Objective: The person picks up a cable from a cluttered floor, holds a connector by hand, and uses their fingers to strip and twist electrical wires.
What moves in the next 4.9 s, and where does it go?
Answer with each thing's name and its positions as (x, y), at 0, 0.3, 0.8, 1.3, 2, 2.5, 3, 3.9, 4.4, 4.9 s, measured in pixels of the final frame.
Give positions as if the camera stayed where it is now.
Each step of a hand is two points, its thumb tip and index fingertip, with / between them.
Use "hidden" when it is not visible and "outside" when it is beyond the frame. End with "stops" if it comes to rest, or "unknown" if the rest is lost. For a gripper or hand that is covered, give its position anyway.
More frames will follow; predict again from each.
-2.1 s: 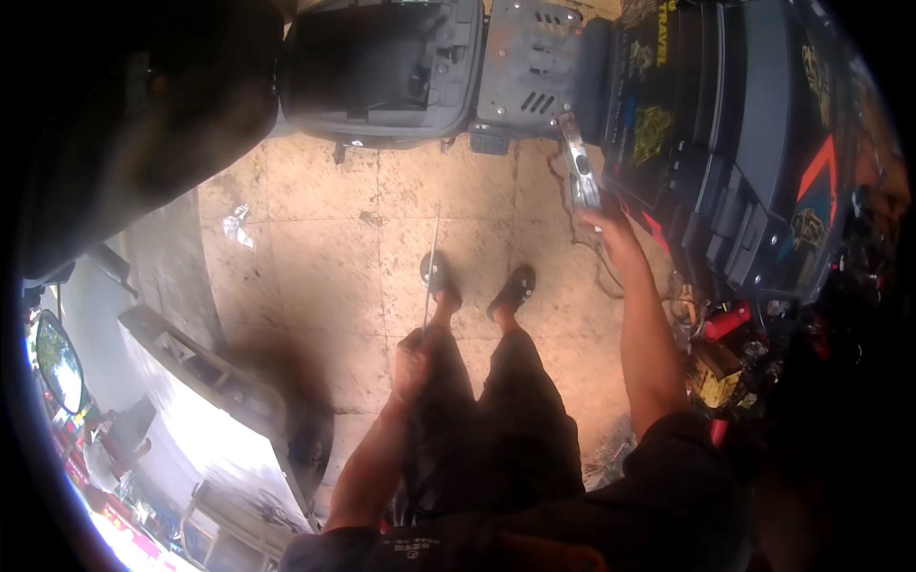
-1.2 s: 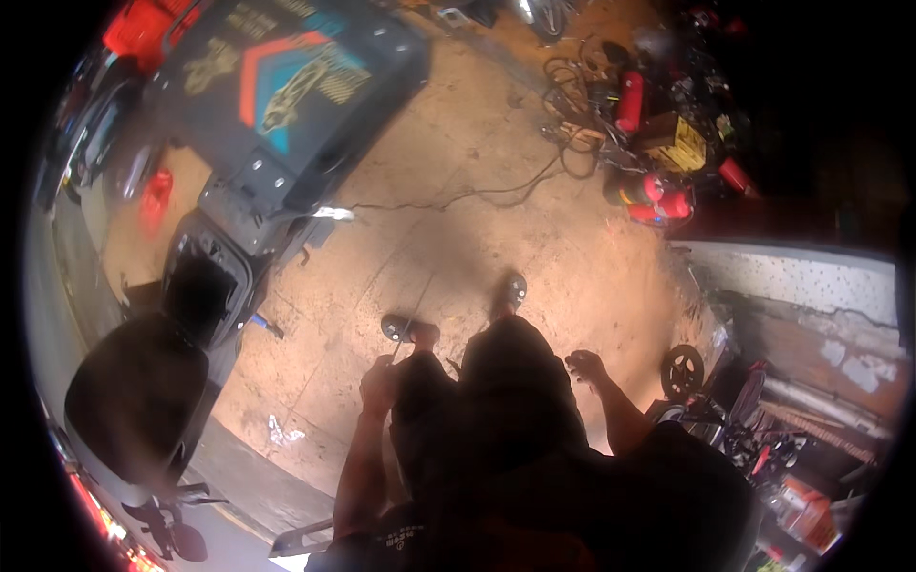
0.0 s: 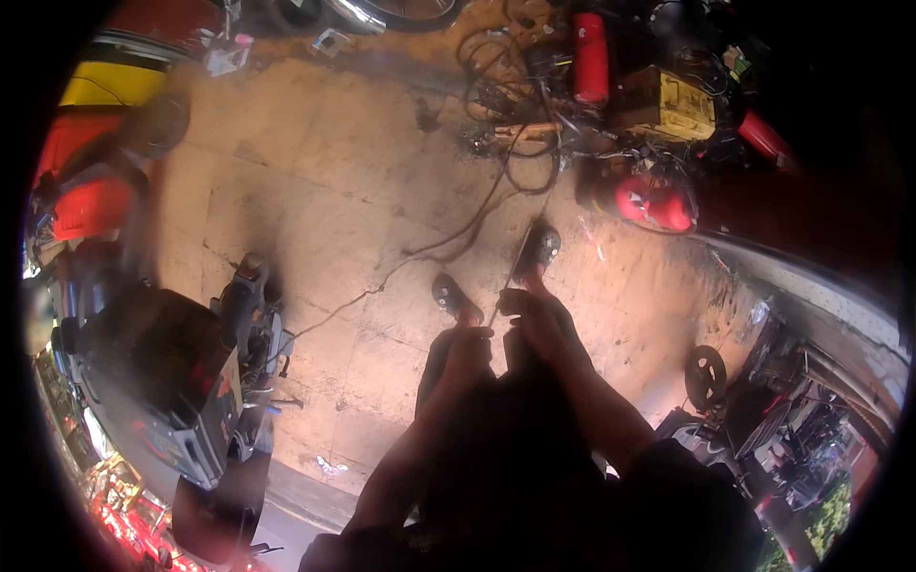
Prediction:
thin grey welding rod: (511, 277) (501, 219) (492, 170) (483, 209) (269, 273) (151, 459) hidden hidden hidden hidden
yellow welding electrode holder with black cable: (521, 133) (521, 133) (524, 130) (512, 172) (436, 331) (325, 524) outside (435, 252) (406, 308) (387, 355)
left hand: (478, 332)/(477, 335) (462, 261)/(461, 267) (492, 198)/(488, 198) (464, 222)/(468, 222) (350, 323)/(361, 303) (276, 473)/(299, 445) outside (435, 253)/(454, 259) (411, 299)/(432, 303) (404, 338)/(446, 335)
right hand: (530, 283)/(514, 292) (534, 209)/(539, 202) (512, 132)/(512, 122) (511, 179)/(506, 168) (406, 422)/(368, 371) outside/(226, 550) (616, 187)/(612, 190) (583, 321)/(560, 306) (612, 164)/(584, 167) (562, 234)/(565, 234)

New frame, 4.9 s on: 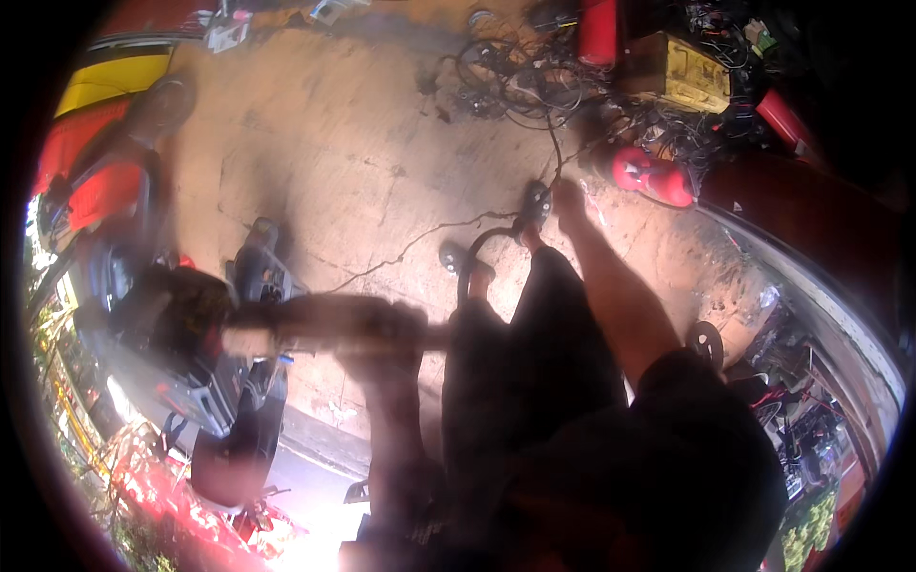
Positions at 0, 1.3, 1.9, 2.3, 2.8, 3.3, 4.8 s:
thin grey welding rod: hidden (443, 190) (434, 195) (407, 243) (503, 191) (456, 134) (456, 185)
yellow welding electrode holder with black cable: (326, 337) (479, 195) (494, 186) (510, 168) (516, 164) (507, 223) (491, 194)
left hand: (341, 324)/(372, 322) (507, 215)/(498, 207) (517, 208)/(510, 205) (470, 209)/(465, 209) (507, 215)/(505, 213) (467, 187)/(470, 169) (491, 246)/(493, 239)
right hand: (543, 206)/(548, 205) (515, 192)/(508, 194) (505, 209)/(503, 207) (498, 195)/(497, 193) (498, 189)/(505, 181) (534, 247)/(512, 219) (543, 216)/(543, 210)

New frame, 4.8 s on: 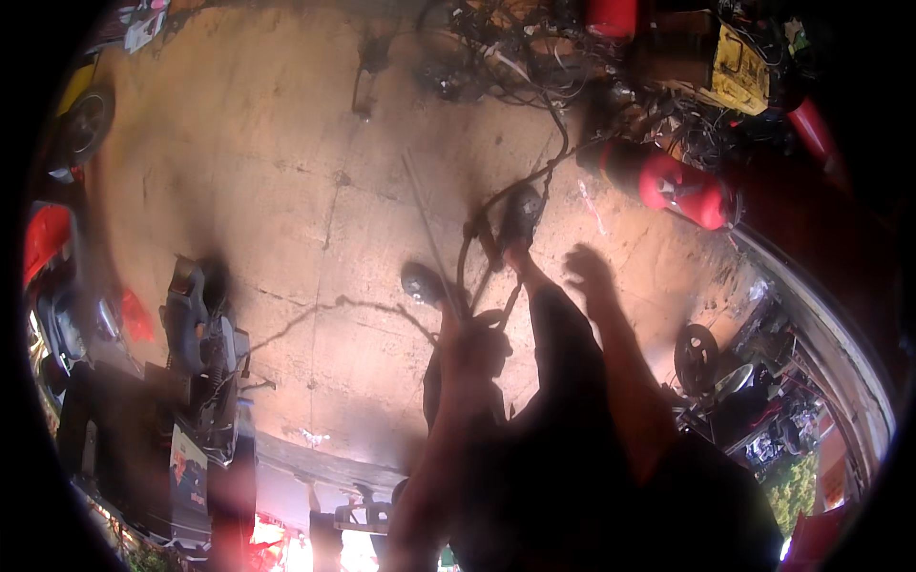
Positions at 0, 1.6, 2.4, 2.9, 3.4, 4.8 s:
thin grey welding rod: (428, 232) outside outside outside outside outside
yellow welding electrode holder with black cable: (487, 246) hidden outside (366, 547) outside outside
left hand: (493, 337)/(493, 321) outside outside outside outside outside

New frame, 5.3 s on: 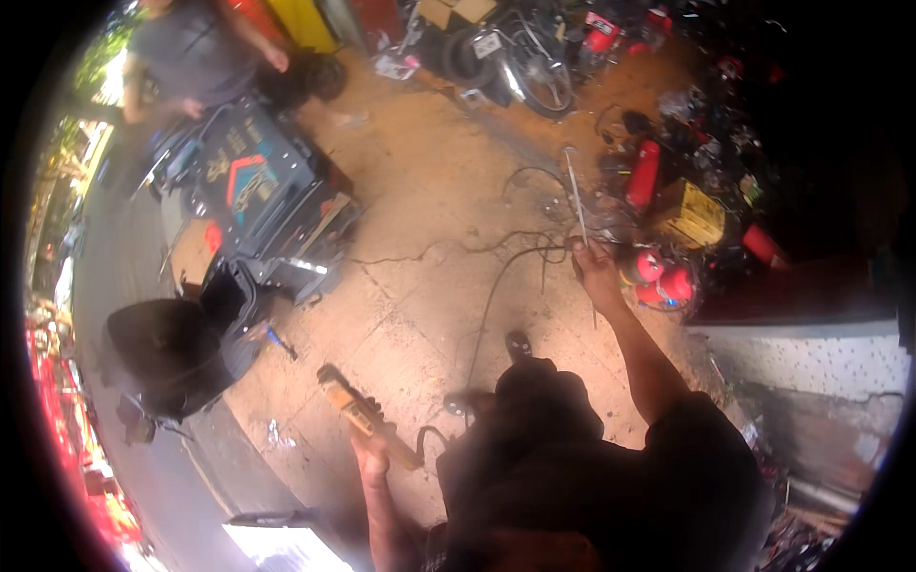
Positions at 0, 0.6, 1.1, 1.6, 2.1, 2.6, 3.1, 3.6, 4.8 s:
thin grey welding rod: (580, 217) (455, 321) (435, 360) (438, 362) (326, 365) (224, 469) (322, 415) (349, 393) hidden
yellow welding electrode holder with black cable: (361, 415) (364, 418) (360, 443) (365, 450) (329, 452) (310, 512) (353, 442) (373, 413) (374, 410)
left hand: (387, 426)/(367, 400) (396, 427)/(329, 395) (388, 442)/(322, 418) (392, 448)/(321, 426) (367, 445)/(322, 442) (321, 497)/(319, 495) (360, 440)/(361, 441) (379, 408)/(379, 410) (382, 493)/(380, 489)
right hand: (581, 241)/(578, 248) (476, 311)/(462, 301) (451, 332)/(432, 330) (453, 326)/(426, 324) (434, 384)/(418, 354) (360, 508)/(342, 490) (448, 425)/(442, 406) (449, 388)/(442, 372) (546, 444)/(556, 440)

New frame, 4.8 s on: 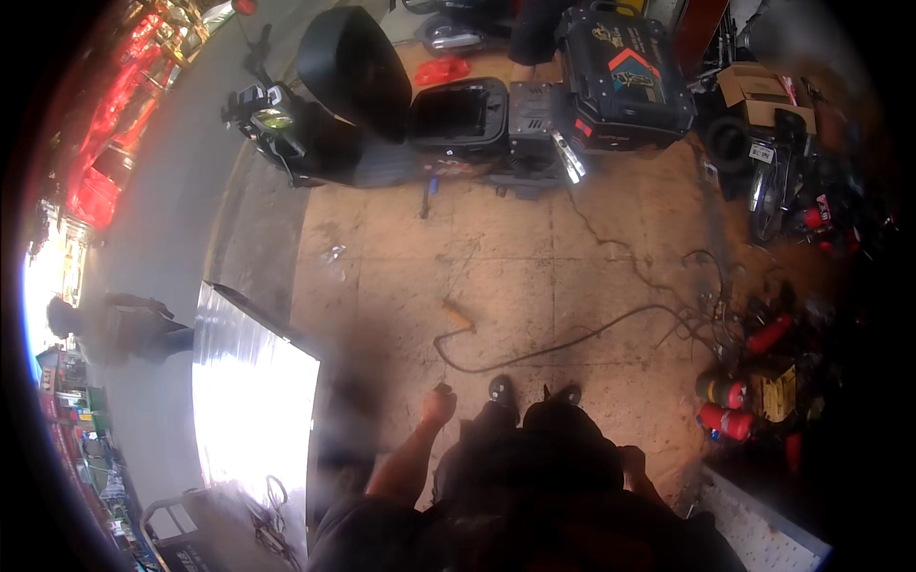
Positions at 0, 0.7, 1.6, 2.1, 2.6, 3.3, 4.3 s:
left hand: (453, 392)/(450, 387) (490, 224)/(486, 219) (441, 124)/(440, 125) (458, 150)/(453, 151) (477, 159)/(474, 164) (732, 263)/(735, 262) (779, 256)/(776, 256)
right hand: (611, 457)/(617, 459) (650, 424)/(650, 427) (619, 309)/(616, 310) (610, 276)/(609, 284) (599, 322)/(597, 326) (799, 422)/(801, 428) (823, 376)/(822, 375)

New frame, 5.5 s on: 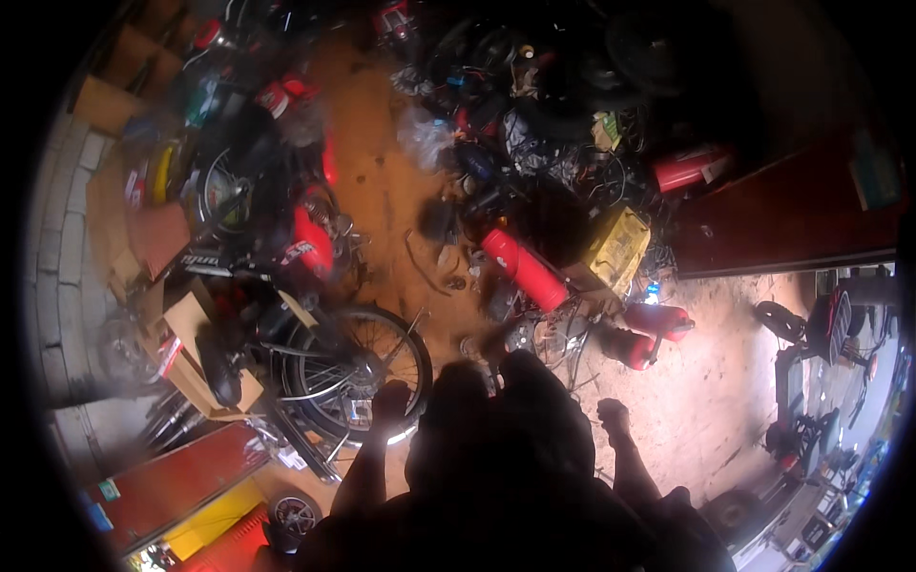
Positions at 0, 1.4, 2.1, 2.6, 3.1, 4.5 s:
red fire extinguisher: (524, 269) (512, 279) (397, 157) stops
left hand: (412, 389)/(406, 391) (495, 231)/(490, 222) (420, 199)/(414, 195) (389, 242)/(387, 242) (419, 234)/(415, 235) (618, 123)/(614, 127)
right hand: (602, 402)/(597, 404) (554, 294)/(551, 301) (490, 229)/(494, 229) (528, 386)/(523, 392) (578, 365)/(570, 368) (814, 142)/(835, 141)

